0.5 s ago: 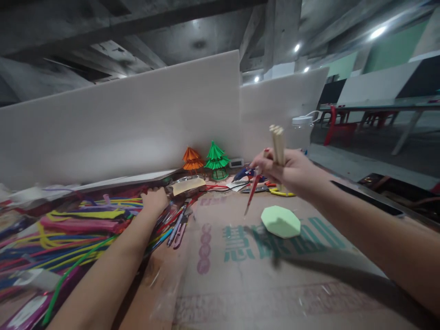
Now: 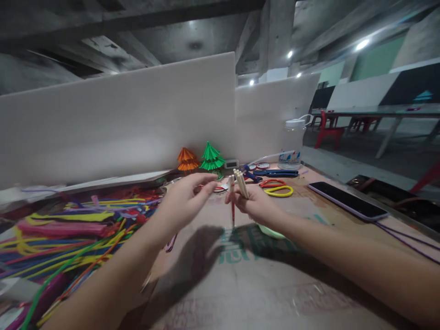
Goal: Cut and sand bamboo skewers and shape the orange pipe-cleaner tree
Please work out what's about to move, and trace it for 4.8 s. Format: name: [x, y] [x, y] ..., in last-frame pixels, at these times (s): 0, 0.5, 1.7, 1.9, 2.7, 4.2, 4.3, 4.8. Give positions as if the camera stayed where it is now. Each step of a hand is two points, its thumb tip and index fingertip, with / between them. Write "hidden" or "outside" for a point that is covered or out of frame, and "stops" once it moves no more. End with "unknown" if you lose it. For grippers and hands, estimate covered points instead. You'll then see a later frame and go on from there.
bundle of bamboo skewers: [241, 185] [252, 181] [259, 171] [305, 141] [255, 175] [240, 195] [239, 192] [194, 210]
skewer in red wrapper: [233, 205] [223, 202] [222, 197] [202, 195] [131, 282] hidden hidden hidden
left hand: [216, 183]/[218, 180] [229, 192]/[230, 198] [227, 201]/[226, 214] [209, 198]/[208, 208] [210, 204]/[212, 202] [247, 224]/[251, 226] [247, 227]/[251, 227] [230, 215]/[229, 196]
right hand: [226, 193]/[227, 204] [234, 177]/[230, 180] [249, 160]/[245, 172] [293, 117]/[294, 134] [247, 162]/[248, 174] [236, 203]/[232, 215] [236, 198]/[238, 214] [228, 215]/[223, 209]

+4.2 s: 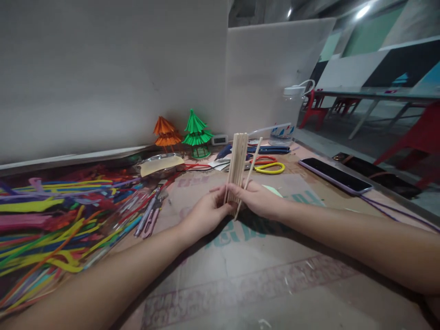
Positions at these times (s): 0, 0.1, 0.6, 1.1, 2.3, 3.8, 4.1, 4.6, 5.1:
bundle of bamboo skewers: [236, 171] [236, 166] [172, 192] [202, 190] stops
light green paper octagon: [272, 192] [272, 192] [272, 192] [265, 201] [163, 162] stops
blue pipe cutter: [268, 149] [268, 149] [268, 149] [268, 149] [268, 149] [245, 135] [246, 122] [255, 118] [246, 129]
single bamboo skewer: hidden hidden hidden hidden hidden [225, 169] [203, 157] [216, 157] [174, 155]
left hand: [238, 205]/[242, 205] [238, 207]/[241, 207] [219, 196]/[218, 174] [214, 192]/[212, 193] [213, 191]/[212, 195] [216, 183]/[211, 154] [198, 168]/[200, 149] [204, 168]/[211, 176] [179, 140]/[183, 151]
right hand: [227, 183]/[221, 196] [227, 176]/[228, 194] [217, 195]/[210, 189] [272, 221]/[253, 188] [263, 162]/[260, 158] [214, 137]/[214, 146] [234, 138]/[230, 134] [244, 158]/[222, 128] [238, 156]/[230, 135]

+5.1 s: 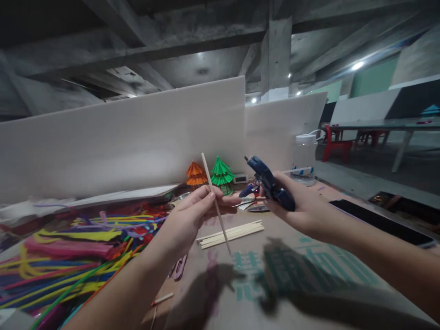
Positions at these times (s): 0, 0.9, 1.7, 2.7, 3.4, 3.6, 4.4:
blue pipe cutter: [267, 180] [272, 175] [272, 182] [255, 196] [264, 185] [263, 184] [255, 209]
single bamboo skewer: [216, 203] [204, 185] [250, 219] [241, 213] [244, 213] [243, 213] [223, 195]
left hand: [220, 192]/[221, 199] [211, 183]/[206, 183] [245, 221]/[252, 219] [248, 245]/[249, 247] [242, 229]/[247, 228] [241, 229]/[247, 218] [218, 205]/[227, 206]
right hand: [262, 203]/[254, 185] [267, 198]/[261, 183] [263, 204]/[258, 190] [254, 225]/[243, 203] [258, 213]/[248, 189] [258, 213]/[246, 186] [265, 218]/[251, 201]

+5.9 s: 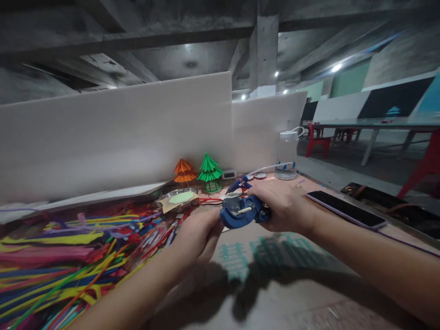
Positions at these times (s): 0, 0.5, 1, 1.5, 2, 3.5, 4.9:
blue pipe cutter: [245, 210] [227, 214] [236, 209] [232, 206] [244, 201] [240, 191] [246, 194]
single bamboo skewer: [232, 214] [212, 223] [218, 217] hidden hidden [209, 255] [209, 255]
left hand: [224, 223]/[232, 224] [234, 231]/[225, 209] [242, 241]/[229, 193] [237, 226]/[227, 218] [223, 213]/[226, 215] unknown
right hand: [254, 207]/[246, 200] [243, 205]/[239, 197] [254, 199]/[248, 191] [253, 200]/[250, 198] [248, 209]/[242, 199] [239, 202]/[241, 194] [260, 187]/[252, 169]

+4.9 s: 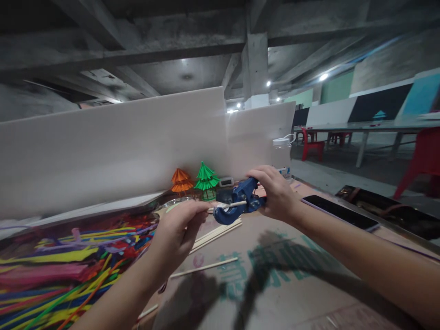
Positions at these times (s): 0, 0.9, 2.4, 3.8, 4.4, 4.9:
blue pipe cutter: [241, 202] [245, 201] [233, 209] [234, 206] [255, 172] [247, 185]
single bamboo skewer: [213, 209] [213, 216] [276, 306] [206, 268] stops
left hand: [201, 213]/[215, 208] [209, 219]/[207, 236] [281, 312]/[276, 309] [212, 235]/[210, 238] [201, 209]/[203, 210] [199, 206]/[206, 207]
right hand: [253, 195]/[245, 178] [256, 198]/[250, 190] [243, 216]/[238, 205] [244, 215]/[240, 204] [248, 186]/[248, 179] [258, 189]/[248, 169]

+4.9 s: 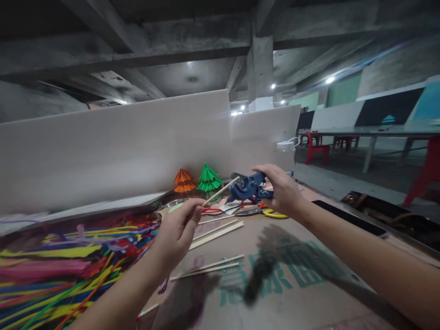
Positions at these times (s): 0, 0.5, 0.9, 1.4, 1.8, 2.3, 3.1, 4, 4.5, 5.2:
blue pipe cutter: [250, 188] [251, 201] [251, 203] [252, 205] [252, 204] [252, 201] [249, 193] [238, 224] [238, 218] [244, 200]
single bamboo skewer: [208, 201] [219, 213] [220, 214] [219, 217] [218, 219] [218, 218] [212, 211] [174, 249] hidden hidden
left hand: [202, 208]/[208, 209] [207, 218]/[216, 221] [206, 218]/[217, 221] [208, 218]/[215, 225] [211, 221]/[217, 229] [213, 220]/[218, 228] [210, 212]/[210, 222] [161, 289]/[160, 293] [165, 300]/[169, 302] outside/[269, 314]
right hand: [261, 192]/[251, 172] [258, 195]/[253, 183] [260, 193]/[255, 179] [261, 196]/[259, 186] [262, 193]/[261, 188] [264, 197]/[259, 193] [257, 199]/[252, 186] [248, 226]/[241, 214] [250, 224]/[243, 210] [248, 209]/[247, 200]

